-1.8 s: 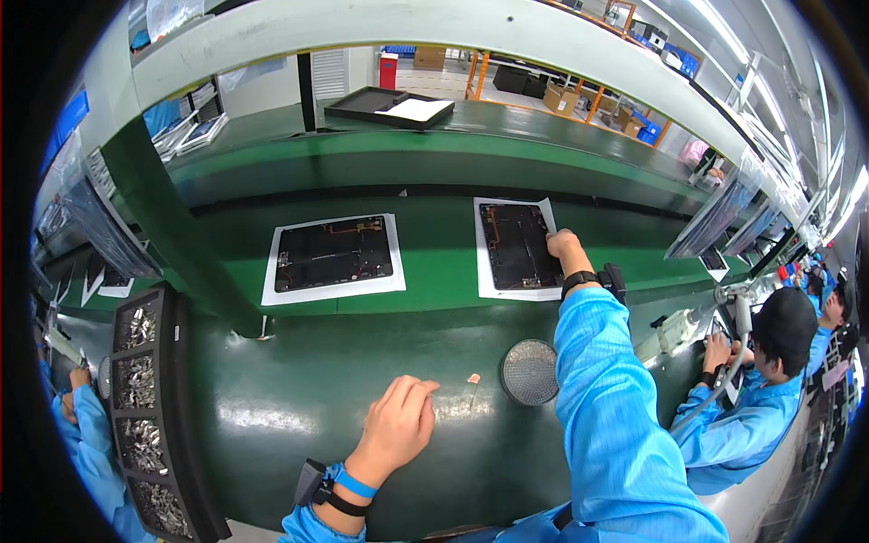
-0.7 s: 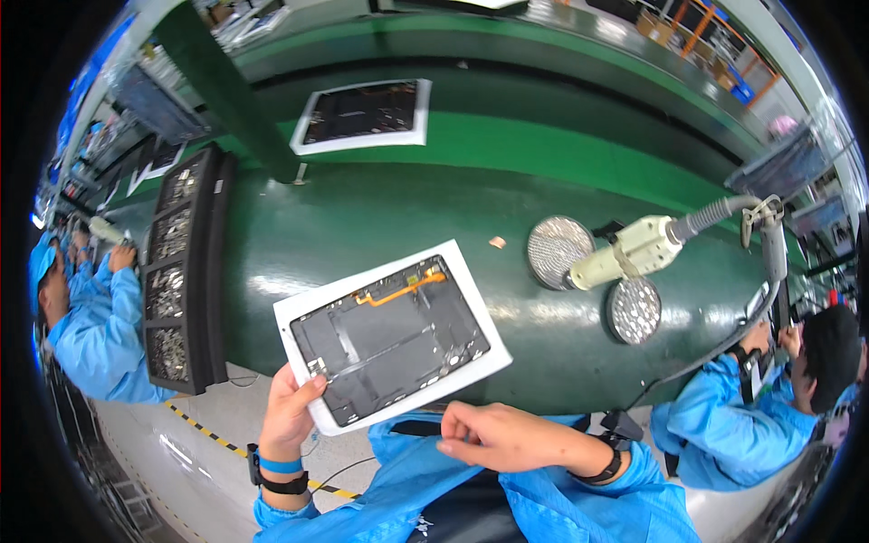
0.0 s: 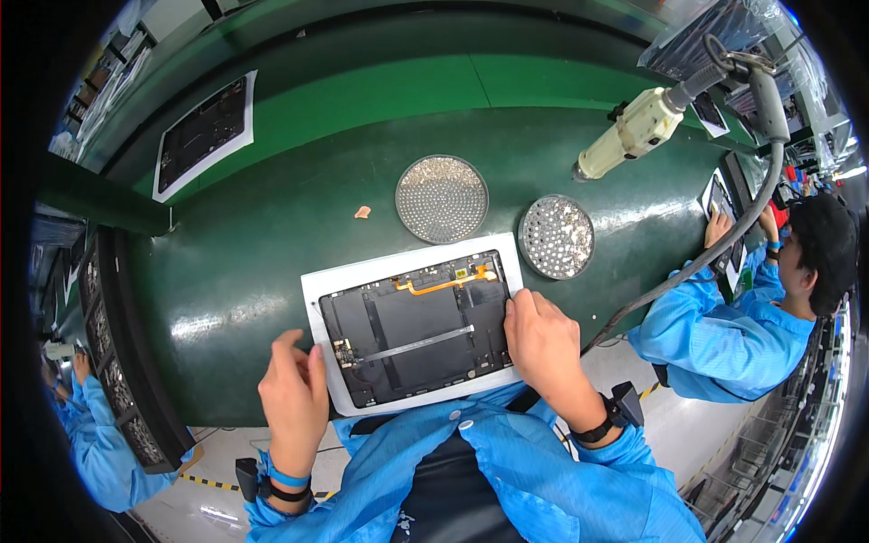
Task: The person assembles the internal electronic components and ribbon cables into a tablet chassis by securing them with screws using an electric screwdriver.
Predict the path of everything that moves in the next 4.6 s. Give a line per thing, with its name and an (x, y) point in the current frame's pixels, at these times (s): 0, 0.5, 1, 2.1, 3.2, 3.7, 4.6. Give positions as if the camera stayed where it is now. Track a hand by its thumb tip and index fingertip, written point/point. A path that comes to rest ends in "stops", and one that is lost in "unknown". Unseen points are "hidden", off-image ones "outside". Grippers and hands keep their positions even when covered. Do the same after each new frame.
black tablet chassis with white backing sheet: (417, 329) (415, 324) (428, 326) (429, 300) stops
cream electric screwdriver: (633, 132) (633, 132) (574, 202) (689, 297) (671, 309) (659, 294) (638, 294)
left hand: (319, 356)/(309, 339) (316, 350)/(312, 335) (427, 296)/(433, 269) (408, 313)/(429, 273) (426, 307)/(429, 277) (428, 305)/(428, 281) (419, 312)/(421, 285)
right hand: (510, 310)/(524, 315) (508, 315)/(521, 319) (489, 212)/(554, 153) (611, 245)/(636, 195) (547, 235)/(586, 200) (519, 278)/(547, 195) (521, 297)/(560, 194)

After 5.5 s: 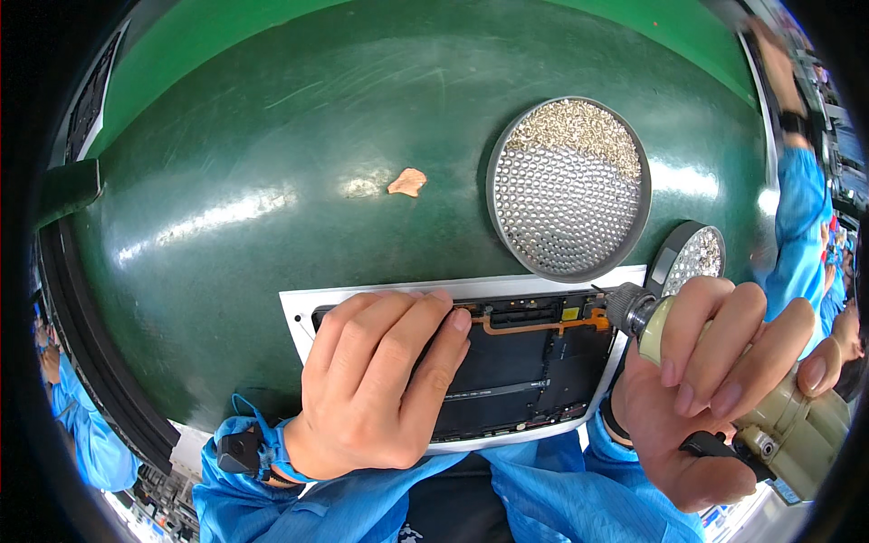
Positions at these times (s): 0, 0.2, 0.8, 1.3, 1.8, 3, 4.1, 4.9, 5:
cream electric screwdriver: (740, 394) (744, 395) (734, 367) (709, 362) (716, 363) (601, 455) (641, 533) (624, 532) (624, 530)
left hand: (444, 350)/(452, 314) (438, 355)/(448, 318) (445, 359)/(449, 322) (445, 360)/(446, 323) (445, 361)/(445, 324) (471, 359)/(470, 323) (495, 415)/(492, 399) (492, 419)/(486, 403) (497, 422)/(489, 402)
right hand: (750, 495)/(810, 380) outside/(821, 379) (702, 532)/(815, 334) (669, 539)/(811, 339) (693, 529)/(816, 322) outside/(690, 493) unknown

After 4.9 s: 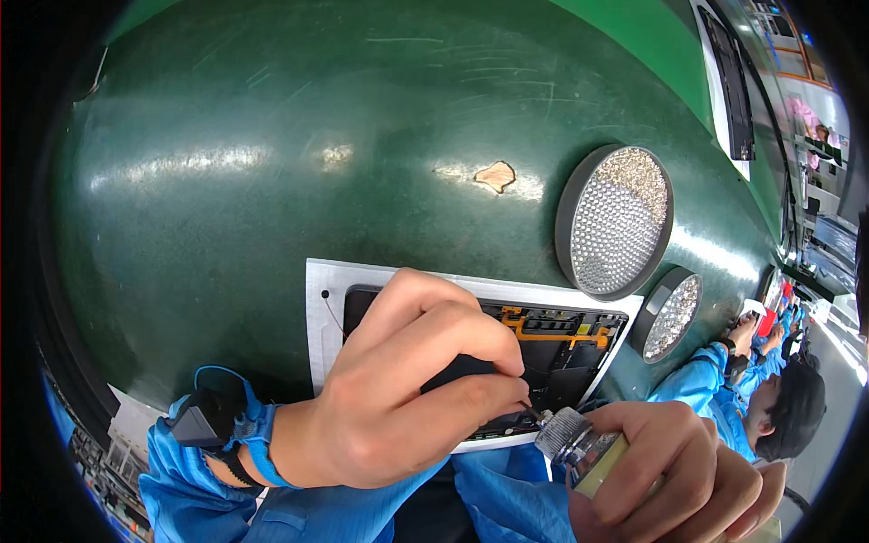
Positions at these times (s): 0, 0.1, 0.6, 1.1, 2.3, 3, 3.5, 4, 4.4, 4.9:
cream electric screwdriver: (659, 500) (658, 498) (673, 452) (672, 438) (733, 433) (738, 368) (732, 366) (665, 442) (669, 446) (666, 453)
left hand: (506, 412)/(513, 392) (510, 415)/(515, 391) (499, 367)/(514, 338) (463, 354)/(491, 311) (481, 357)/(507, 316) (457, 344)/(473, 310) (458, 349)/(476, 314) (478, 349)/(488, 326) (503, 356)/(509, 325) (511, 372)/(513, 342)
right hand: outside/(721, 538) outside/(727, 537) outside/(773, 456) outside/(784, 418) (699, 542)/(794, 412) (749, 451)/(798, 322) (729, 453)/(794, 323) outside/(775, 446) outside/(741, 469) outside/(714, 480)

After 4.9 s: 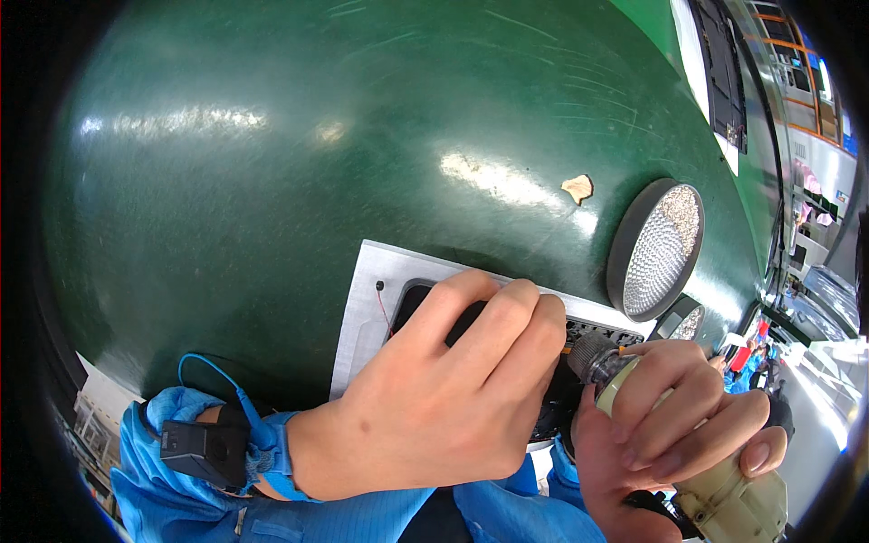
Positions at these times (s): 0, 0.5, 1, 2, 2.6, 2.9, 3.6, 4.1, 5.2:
black tablet chassis with white backing sheet: (559, 391) (559, 391) (510, 386) hidden hidden hidden hidden hidden hidden
black tablet chassis with white backing sheet: (721, 75) (721, 75) (721, 75) (721, 75) (639, 14) outside hidden (379, 398) (505, 361)
cream electric screwdriver: (686, 451) (686, 489) (779, 409) stops
left hand: (531, 365)/(545, 331) (500, 378)/(524, 350) (361, 386)/(345, 302) (371, 99)/(394, 29) (417, 179)/(457, 146) (406, 166)/(436, 137) unknown
right hand: outside/(761, 454) outside/(755, 503) (591, 402)/(625, 384) outside (681, 37)/(692, 37) (668, 33)/(671, 31) (722, 72)/(673, 54) (590, 467)/(597, 457) (759, 367)/(800, 368)

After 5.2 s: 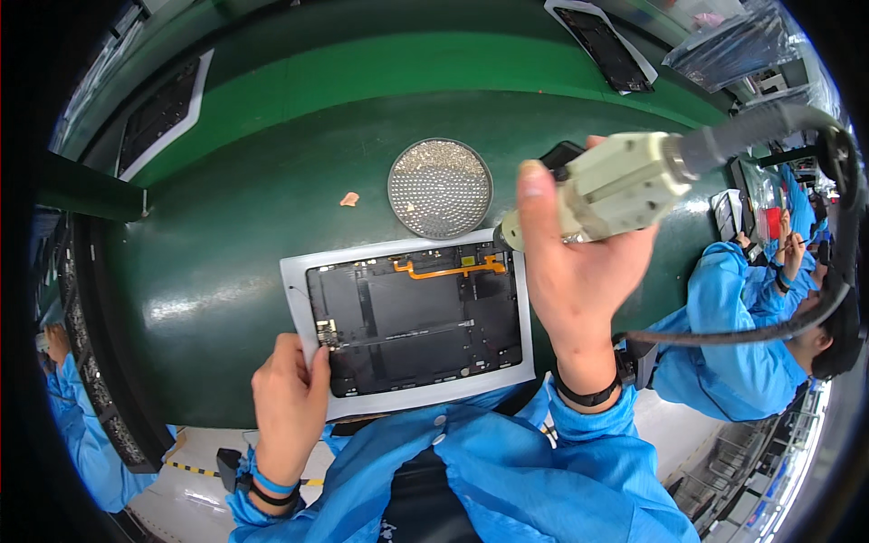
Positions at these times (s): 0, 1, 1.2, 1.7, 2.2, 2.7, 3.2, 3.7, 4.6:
black tablet chassis with white backing sheet: (414, 319) (436, 315) stops
cream electric screwdriver: (597, 190) (657, 281) (656, 278) (653, 277) (620, 273) (619, 265) (609, 264) (579, 260) (598, 274)
left hand: (320, 352)/(307, 352) (405, 318)/(414, 265) (406, 318)/(412, 264) (406, 316)/(412, 264) (422, 317)/(403, 264) (430, 313)/(407, 263) (418, 318)/(402, 256) (395, 311)/(397, 272) (389, 311)/(393, 276)
right hand: (533, 183)/(624, 138) (615, 265)/(661, 217) (615, 256)/(656, 213) (612, 256)/(653, 215) (538, 237)/(610, 190) (539, 257)/(588, 187) (562, 316)/(615, 206) (555, 233)/(562, 181) (522, 295)/(565, 142)

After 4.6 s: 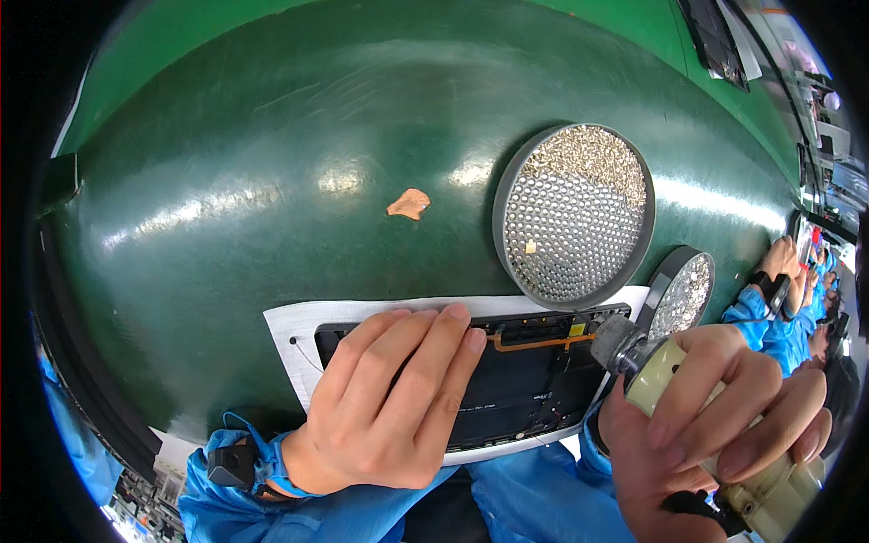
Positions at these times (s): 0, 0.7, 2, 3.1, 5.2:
cream electric screwdriver: (726, 441) (686, 419) (620, 468) (601, 456) (612, 467)
left hand: (443, 376)/(461, 333) (460, 373)/(468, 340) (457, 377)/(475, 338) (475, 374)/(484, 340) (478, 365)/(476, 334)

